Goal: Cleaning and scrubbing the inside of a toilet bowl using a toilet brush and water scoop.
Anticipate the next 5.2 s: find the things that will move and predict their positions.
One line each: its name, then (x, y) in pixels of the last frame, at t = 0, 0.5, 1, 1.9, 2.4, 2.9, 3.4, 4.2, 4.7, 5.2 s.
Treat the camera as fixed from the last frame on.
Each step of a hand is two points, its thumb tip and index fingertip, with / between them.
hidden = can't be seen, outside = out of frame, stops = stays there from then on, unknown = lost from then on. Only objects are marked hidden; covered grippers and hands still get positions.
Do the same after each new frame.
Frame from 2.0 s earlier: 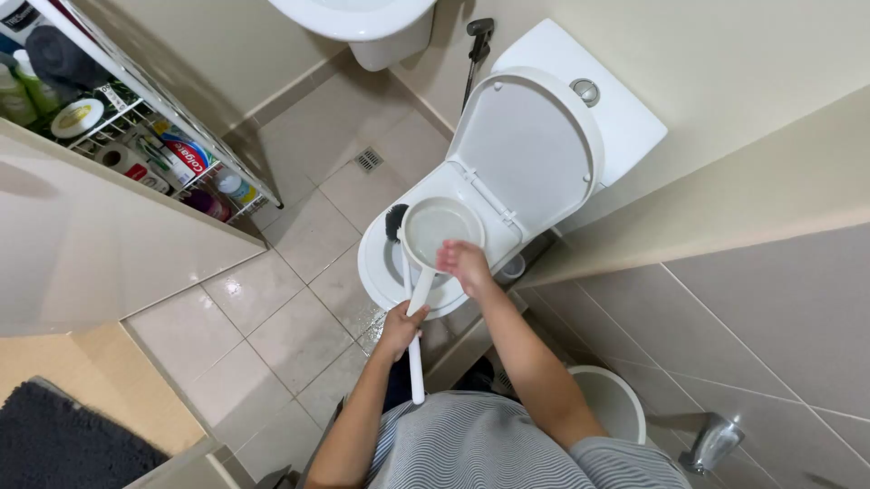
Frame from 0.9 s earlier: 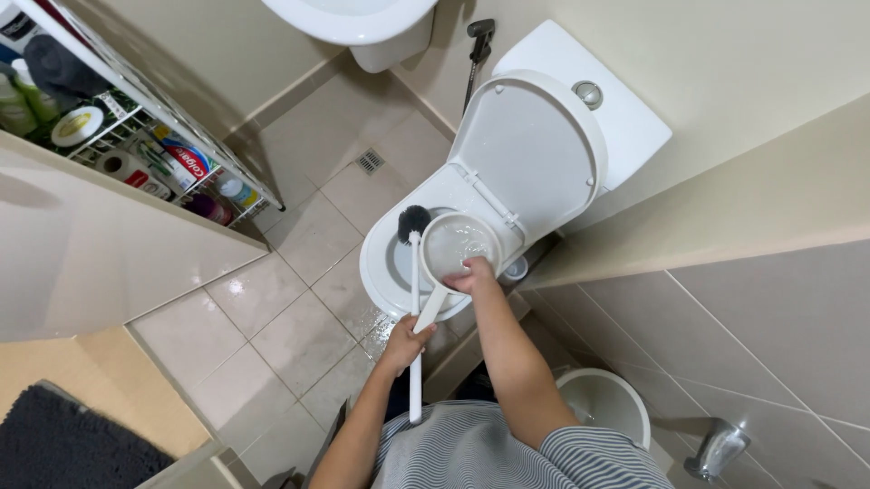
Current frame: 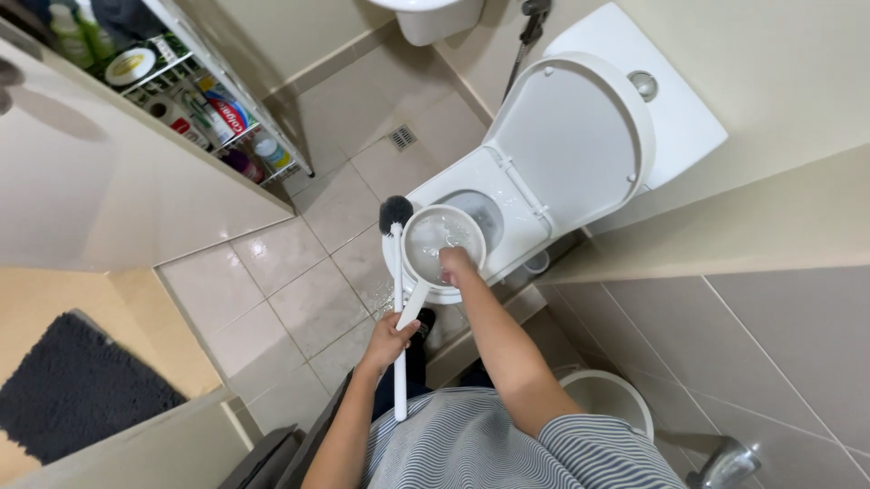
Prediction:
white plastic water scoop: (442, 250) (389, 258) (393, 256) (378, 254) (493, 189) (654, 154) (750, 117) (715, 105) (728, 108) (728, 108)
toilet brush with white handle and black bristles: (398, 300) (362, 315) (361, 313) (354, 313) (443, 248) (552, 288) (546, 291) (556, 289) (578, 261) (569, 242)
left hand: (419, 321)/(416, 327) (386, 329)/(384, 329) (385, 333)/(385, 330) (378, 329)/(377, 326) (463, 266)/(462, 269) (576, 233)/(570, 239) (665, 192)/(655, 205) (655, 172)/(646, 188) (579, 187)/(584, 199) (500, 258)/(506, 263)
right hand: (441, 253)/(436, 256) (458, 249)/(457, 249) (405, 251)/(401, 252) (463, 225)/(457, 218) (451, 293)/(447, 294) (551, 306)/(551, 306) (546, 318)/(547, 317) (557, 315)/(553, 315) (578, 303)/(581, 288) (576, 284)/(578, 279)

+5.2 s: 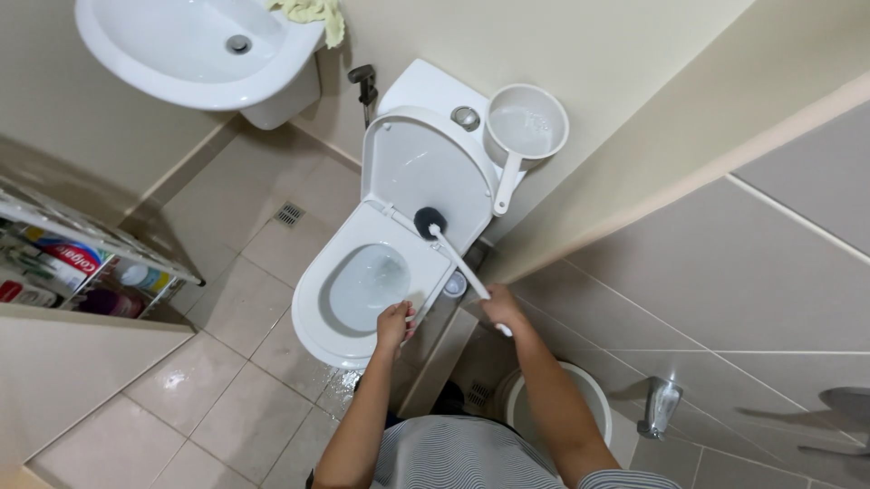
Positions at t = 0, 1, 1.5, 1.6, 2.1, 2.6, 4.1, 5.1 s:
toilet brush with white handle and black bristles: (462, 268) (474, 272) (476, 287) (469, 278) (453, 293) (452, 285) (428, 283) (415, 302)
left hand: (405, 303)/(413, 306) (424, 321)/(430, 323) (423, 324)/(429, 328) (424, 325)/(429, 330) (457, 336)/(465, 349) (448, 331)/(455, 332) (423, 331)/(425, 332) (395, 349)/(389, 336)
right hand: (480, 303)/(482, 297) (490, 327)/(500, 337) (481, 335)/(487, 346) (475, 328)/(479, 341) (456, 317)/(449, 329) (455, 319)/(440, 323) (438, 336)/(437, 338) (461, 363)/(462, 367)

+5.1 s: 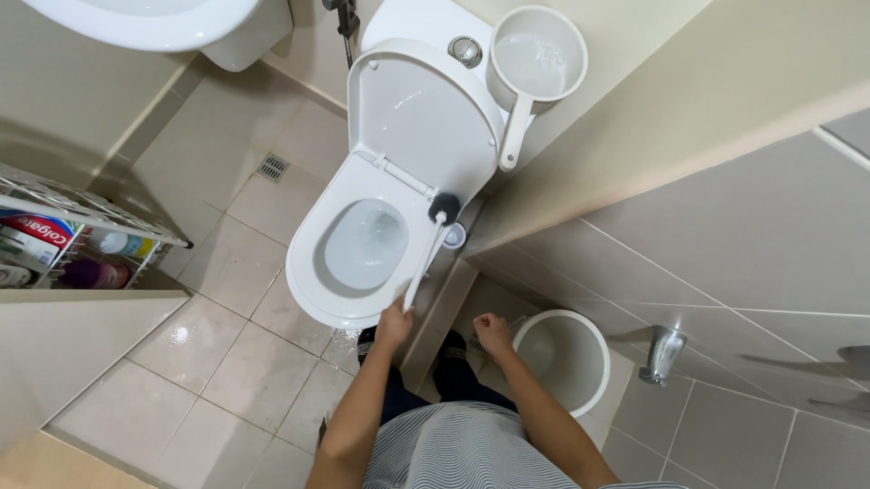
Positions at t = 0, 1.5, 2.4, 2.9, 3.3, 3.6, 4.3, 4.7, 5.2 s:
toilet brush with white handle and black bristles: (426, 259) (386, 248) (352, 273) (388, 258) (402, 253) (388, 265) (399, 253) (374, 245) (389, 267)
left hand: (409, 309)/(400, 294) (387, 291)/(379, 287) (364, 312)/(358, 310) (392, 289)/(396, 289) (396, 303)/(385, 293) (374, 314)/(367, 301) (386, 299)/(377, 287) (370, 295)/(361, 283) (385, 324)/(376, 313)
right hand: (475, 318)/(476, 321) (467, 285)/(466, 286) (477, 276)/(474, 280) (511, 192)/(495, 189) (489, 243)/(479, 244) (483, 257)/(477, 256) (475, 264)/(471, 266) (509, 216)/(494, 220) (534, 113)/(517, 125)

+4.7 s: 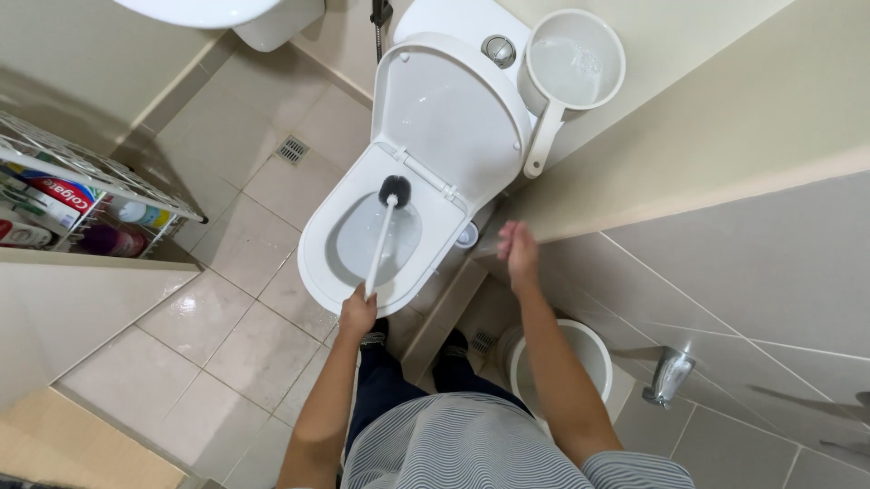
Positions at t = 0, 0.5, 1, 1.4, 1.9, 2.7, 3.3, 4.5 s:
white plastic water scoop: (572, 69) (576, 77) (596, 85) (524, 185) (487, 233) (483, 235) (484, 234) (424, 196)
toilet brush with white handle and black bristles: (381, 244) (394, 267) (380, 274) (382, 274) (382, 270) (382, 269) (384, 268) (342, 252)
left hand: (374, 295)/(365, 282) (386, 325)/(378, 313) (380, 330)/(370, 317) (381, 329)/(373, 319) (381, 327)/(372, 315) (382, 327)/(373, 315) (383, 327)/(375, 315) (349, 311)/(342, 301)
right hand: (521, 225)/(505, 227) (556, 122)/(537, 133) (574, 152)/(569, 165) (521, 248)/(520, 253) (482, 280)/(486, 284) (481, 278)/(487, 283) (481, 274)/(485, 282) (435, 237)/(439, 241)

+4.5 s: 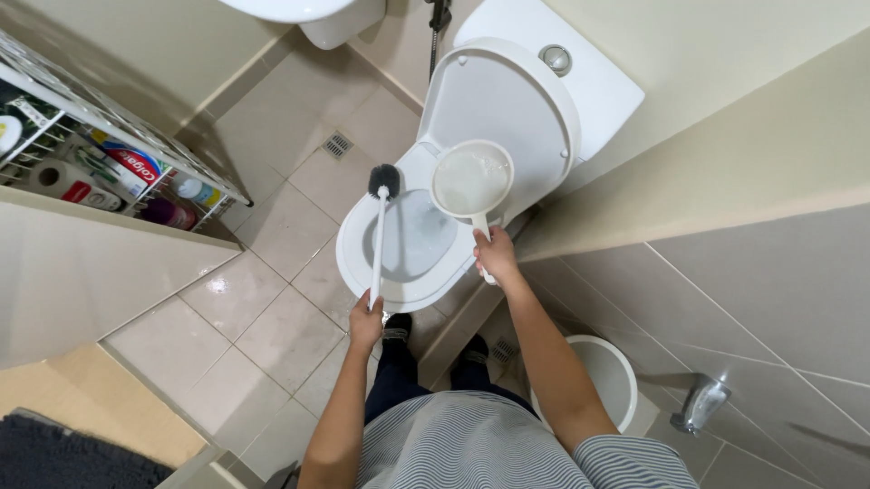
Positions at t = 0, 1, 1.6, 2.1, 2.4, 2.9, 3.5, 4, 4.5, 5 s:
white plastic water scoop: (473, 185) (415, 143) (410, 137) (452, 138) (554, 99) (645, 84) (620, 66) (632, 61) stops
toilet brush with white handle and black bristles: (379, 238) (354, 238) (358, 239) (380, 235) (405, 230) (437, 233) (439, 245) (431, 237) (436, 241) (428, 228)
left hand: (380, 296)/(374, 286) (355, 295)/(351, 285) (357, 296)/(353, 287) (375, 292)/(368, 283) (393, 279)/(386, 270) (418, 282)/(410, 269) (415, 299)/(410, 286) (414, 291)/(405, 281) (423, 296)/(415, 287) (424, 280)/(415, 274)
right hand: (475, 229)/(477, 235) (428, 185)/(437, 190) (426, 178)/(430, 185) (478, 208)/(475, 212) (559, 184)/(549, 194) (628, 140)/(609, 150) (614, 124)/(597, 135) (563, 193)/(569, 176) (486, 305)/(488, 292) (487, 313)/(489, 300)

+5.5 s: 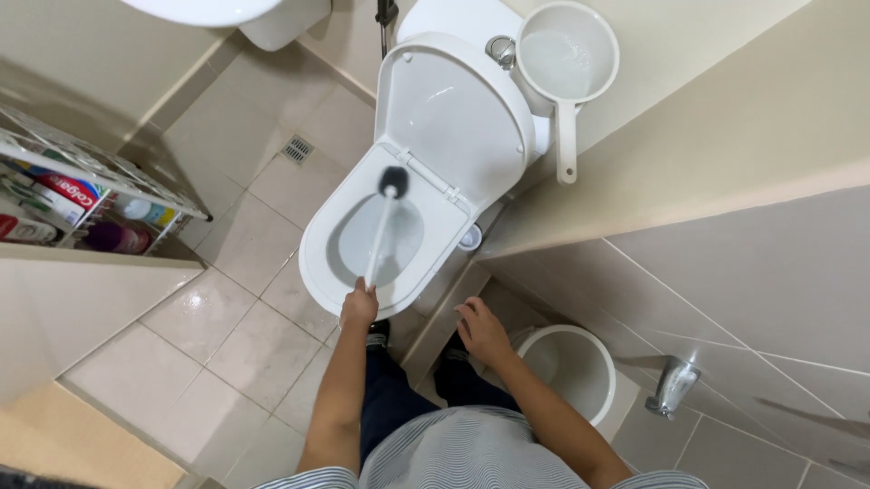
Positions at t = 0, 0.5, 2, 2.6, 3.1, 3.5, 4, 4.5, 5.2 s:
toilet brush with white handle and black bristles: (381, 232) (385, 244) (391, 249) (414, 270) (414, 294) (424, 252) (383, 256) stops
left hand: (372, 286)/(362, 278) (363, 291)/(355, 282) (375, 308)/(367, 297) (388, 328)/(380, 315) (380, 356)/(373, 342) (408, 308)/(400, 297) (379, 308)/(372, 303) (356, 320)/(348, 304) (379, 315)/(373, 309)
right hand: (458, 323)/(457, 309) (459, 325)/(458, 311) (495, 335)/(496, 322) (483, 335)/(484, 322) (482, 335)/(482, 324) (474, 329)/(475, 317) (466, 329)/(465, 319) (458, 326)/(455, 318) (437, 324)/(438, 318)

